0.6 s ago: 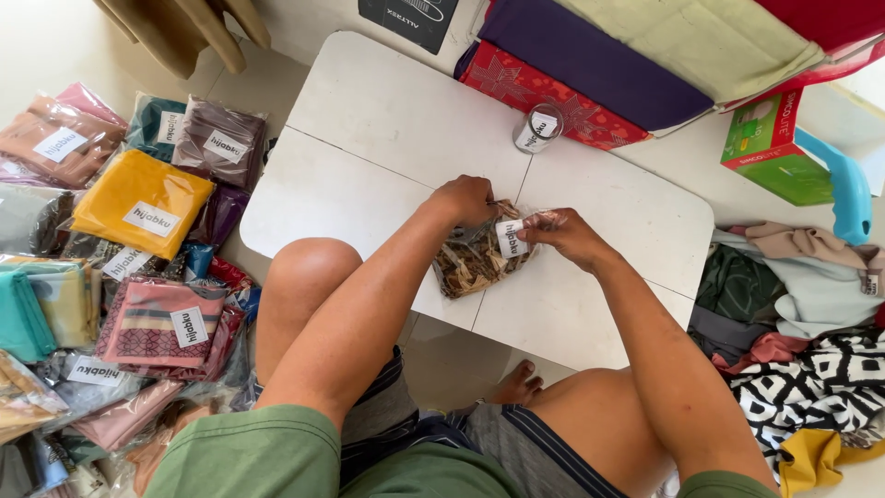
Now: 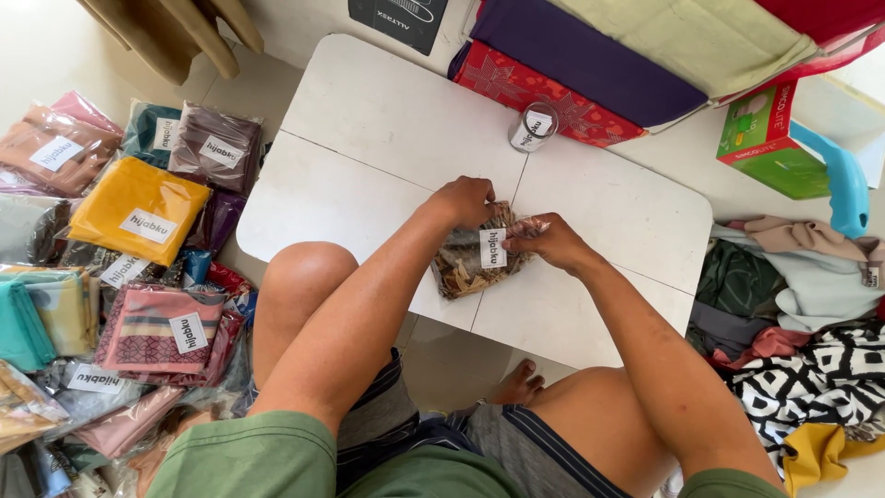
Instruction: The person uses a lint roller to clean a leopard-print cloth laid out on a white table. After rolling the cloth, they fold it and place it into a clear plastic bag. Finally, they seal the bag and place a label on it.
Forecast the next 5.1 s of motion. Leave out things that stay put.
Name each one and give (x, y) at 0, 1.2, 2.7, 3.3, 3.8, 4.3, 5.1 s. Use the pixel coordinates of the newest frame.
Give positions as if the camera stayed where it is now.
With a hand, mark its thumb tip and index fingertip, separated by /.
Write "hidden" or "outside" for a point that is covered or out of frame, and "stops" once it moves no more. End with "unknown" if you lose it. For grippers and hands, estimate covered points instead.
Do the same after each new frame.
clear plastic bag with leopard-print cloth: (478, 253) (493, 243) (551, 243) (547, 245) (543, 233) (539, 231) (510, 230)
white hijabku label: (492, 249) (499, 242) (540, 262) (535, 264) (534, 253) (532, 252) (516, 226)
left hand: (497, 210)/(488, 202) (506, 206)/(487, 196) (530, 202)/(519, 221) (523, 211)/(533, 193) (517, 248)/(514, 203) (515, 243)/(513, 204) (495, 224)/(474, 185)
right hand: (506, 248)/(507, 240) (585, 198)/(600, 190) (620, 227)/(607, 232) (606, 231)/(592, 224) (559, 253)/(579, 219) (555, 257)/(571, 220) (537, 235)/(547, 225)

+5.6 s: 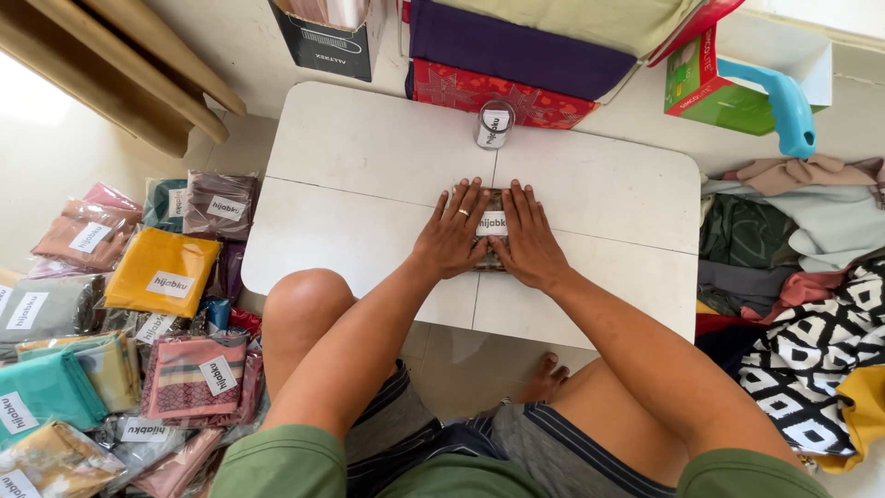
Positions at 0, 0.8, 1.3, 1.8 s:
clear plastic bag with leopard-print cloth: (491, 228) (486, 226) (486, 229) (465, 205)
white hijabku label: (492, 223) (488, 224) (490, 223) (474, 206)
right hand: (494, 234)/(504, 190) (487, 236)/(497, 194) (505, 227)/(536, 199) (505, 185)/(521, 149)

